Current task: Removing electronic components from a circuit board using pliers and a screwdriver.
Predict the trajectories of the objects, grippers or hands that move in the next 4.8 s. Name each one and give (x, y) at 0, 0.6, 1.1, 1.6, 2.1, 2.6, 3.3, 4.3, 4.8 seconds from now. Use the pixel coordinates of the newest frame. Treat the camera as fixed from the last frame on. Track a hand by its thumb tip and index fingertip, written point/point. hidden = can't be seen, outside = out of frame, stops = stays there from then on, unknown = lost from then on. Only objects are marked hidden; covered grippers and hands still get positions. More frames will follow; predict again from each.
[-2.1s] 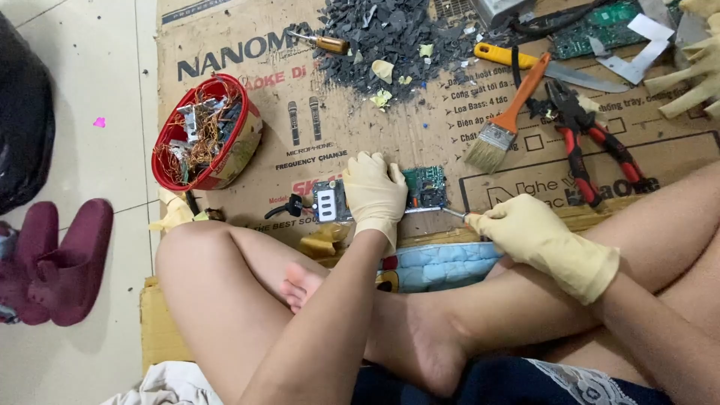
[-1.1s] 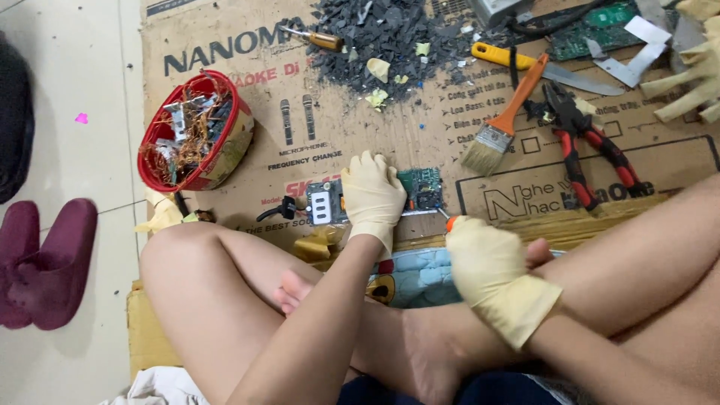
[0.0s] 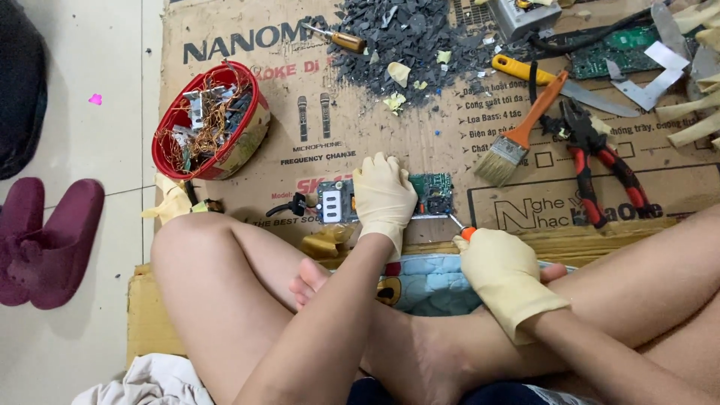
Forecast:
orange and blue screwdriver: (470, 235) (479, 221) (489, 218) (475, 199) (473, 218) (468, 228) (473, 218) (474, 216) (474, 196)
right hand: (455, 236)/(477, 253) (460, 222)/(487, 237) (471, 219)/(493, 234) (461, 208)/(489, 212) (461, 226)/(489, 231) (460, 194)/(465, 230) (458, 194)/(467, 221) (456, 190)/(469, 220) (464, 208)/(476, 208)

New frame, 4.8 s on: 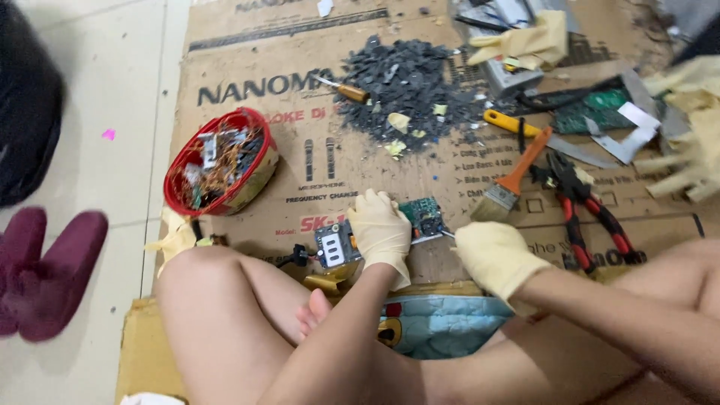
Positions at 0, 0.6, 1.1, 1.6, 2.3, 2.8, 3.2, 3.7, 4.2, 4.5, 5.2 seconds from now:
green circuit board: (379, 233) (379, 234) (382, 235) (382, 235) (387, 238) (388, 244) (389, 248) (381, 223) (389, 223) stops
orange and blue screwdriver: (464, 241) (458, 256) (496, 223) (471, 214) stops
red and black pliers: (577, 200) (577, 200) (577, 200) (582, 202) (626, 177) (635, 247) (563, 246) (510, 243) (504, 246) (504, 246) (511, 256)
left hand: (395, 211)/(387, 208) (395, 214)/(387, 209) (397, 214)/(389, 210) (394, 210)/(386, 209) (417, 202)/(389, 206) (442, 258)/(406, 218) (433, 264)/(405, 220) (419, 224)/(401, 192) (424, 224)/(413, 193) (423, 222)/(412, 191) (427, 224)/(418, 194)
right hand: (455, 252)/(466, 252) (440, 220)/(453, 255) (477, 228)/(496, 240) (538, 196)/(543, 193) (621, 187)/(620, 188) (599, 201)/(596, 210) (529, 236)/(544, 259) (515, 256)/(530, 256) (518, 257)/(527, 257) (520, 259)/(533, 253) (516, 269)/(526, 250)

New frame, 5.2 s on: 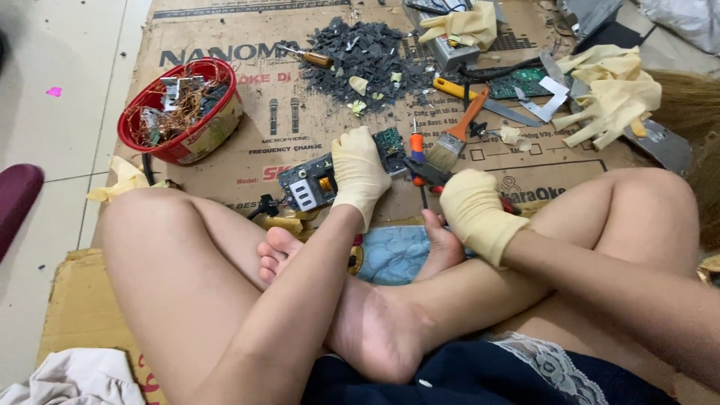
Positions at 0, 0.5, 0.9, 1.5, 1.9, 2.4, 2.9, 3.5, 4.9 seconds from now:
green circuit board: (343, 171) (343, 153) (343, 156) (352, 162) (355, 160) (353, 165) (352, 161) stops
red and black pliers: (448, 182) (442, 178) (418, 187) (462, 160) (458, 155) (447, 161) (443, 160) (436, 172) (459, 135)
left hand: (376, 172)/(368, 141) (377, 151)/(358, 116) (381, 150)/(357, 120) (388, 152)/(363, 133) (380, 166)/(368, 135) (375, 169)/(372, 146) (374, 169)/(371, 140) (381, 163)/(364, 127) (383, 161)/(365, 131)
right hand: (453, 202)/(460, 190) (445, 204)/(432, 194) (416, 219)/(424, 198) (444, 197)/(451, 180) (455, 200)/(445, 183) (462, 193)/(455, 163) (461, 183)/(465, 148) (441, 212)/(432, 193) (449, 146)/(452, 147)

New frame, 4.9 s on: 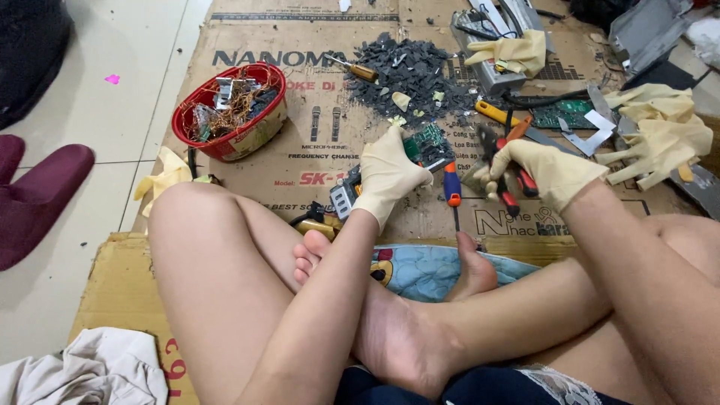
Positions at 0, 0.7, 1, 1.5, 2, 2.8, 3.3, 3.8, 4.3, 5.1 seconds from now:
green circuit board: (390, 170) (402, 192) (402, 194) (401, 196) (404, 191) (390, 196) (392, 192) (375, 137) (364, 152) (366, 145)
red and black pliers: (503, 161) (544, 193) stops
orange-handled paintbrush: (509, 142) (509, 142) (509, 142) (509, 142) (509, 142) (509, 142) (509, 142) (509, 142) (509, 142) (497, 161)
left hand: (423, 179)/(407, 147) (437, 206)/(424, 177) (434, 199)/(423, 179) (438, 200)/(425, 179) (442, 211)/(423, 174) (398, 225)/(373, 184) (397, 219)/(385, 182) (378, 162)/(359, 115) (352, 154)/(355, 129) (351, 159)/(351, 120)
right hand: (490, 170)/(492, 170) (465, 174)/(463, 179) (455, 178)/(452, 181) (463, 174)/(468, 160) (490, 179)/(486, 174) (459, 190)/(453, 200) (467, 188)/(458, 197) (475, 190)/(460, 193) (494, 183)/(483, 185) (497, 143)/(502, 153)

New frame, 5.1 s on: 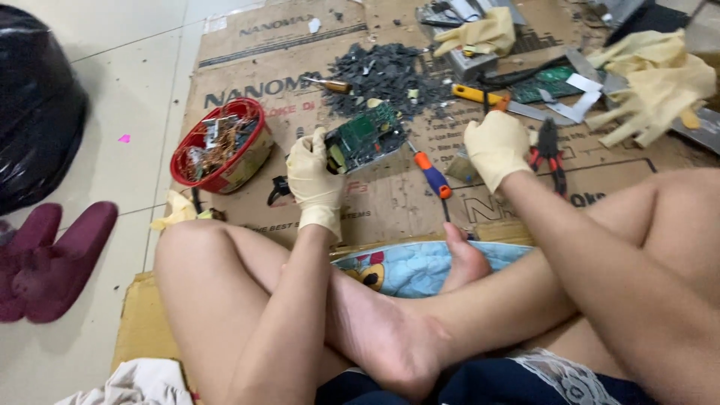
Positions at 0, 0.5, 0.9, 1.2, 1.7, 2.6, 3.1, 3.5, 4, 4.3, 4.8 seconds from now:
green circuit board: (343, 150) (315, 141) (321, 146) (313, 145) (314, 147) (320, 148) (309, 145) (294, 145) (295, 153) (294, 148) (290, 147)
orange-handled paintbrush: (481, 141) (495, 106) (436, 62) (442, 76) (413, 62) (479, 84) (378, 132) (473, 119) (412, 76) (386, 147) (360, 143)
left hand: (332, 166)/(322, 129) (303, 162)/(287, 124) (305, 162)/(289, 126) (301, 160)/(282, 126) (302, 164)/(284, 128) (307, 164)/(289, 129) (298, 165)/(275, 134) (296, 172)/(263, 138) (289, 170)/(268, 145) (299, 173)/(266, 144) (290, 174)/(264, 144)
right hand: (477, 124)/(486, 132) (490, 101)/(493, 107) (434, 59)/(439, 53) (439, 75)/(454, 18) (414, 55)/(421, 50) (482, 74)/(486, 70) (375, 127)/(376, 130) (461, 128)/(467, 128) (410, 61)/(419, 60) (384, 129)/(388, 136) (374, 114)/(362, 131)

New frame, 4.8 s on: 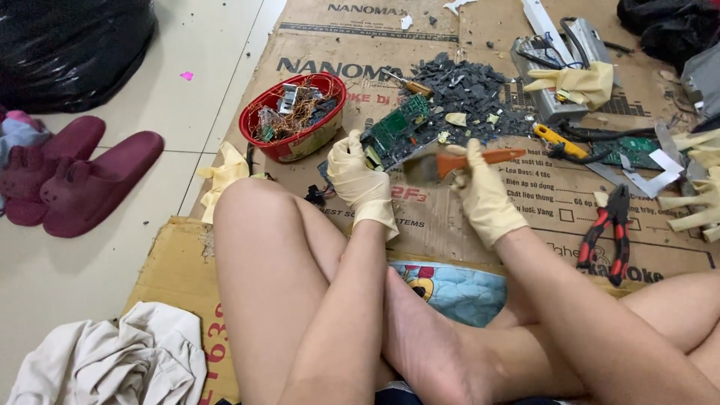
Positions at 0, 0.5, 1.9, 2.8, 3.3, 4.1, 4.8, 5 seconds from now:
green circuit board: (379, 143) (382, 144) (451, 208) (437, 212) (455, 217) (446, 214) (452, 215) (453, 214)
orange and blue screwdriver: hidden hidden hidden (519, 187) (541, 214) (511, 215) (500, 213) (502, 215)
orange-handled paintbrush: (459, 162) (457, 155) (600, 215) stops
left hand: (368, 168)/(356, 133) (369, 169)/(360, 131) (441, 240)/(441, 194) (428, 238)/(431, 192) (444, 238)/(450, 196) (454, 242)/(456, 198) stops
right hand: (478, 138)/(453, 149) (453, 140)/(451, 149) (510, 181)/(506, 180) (513, 185)/(513, 192) (533, 215)/(532, 217) (513, 209)/(503, 226) (505, 219)/(498, 228) (514, 222)/(508, 231)

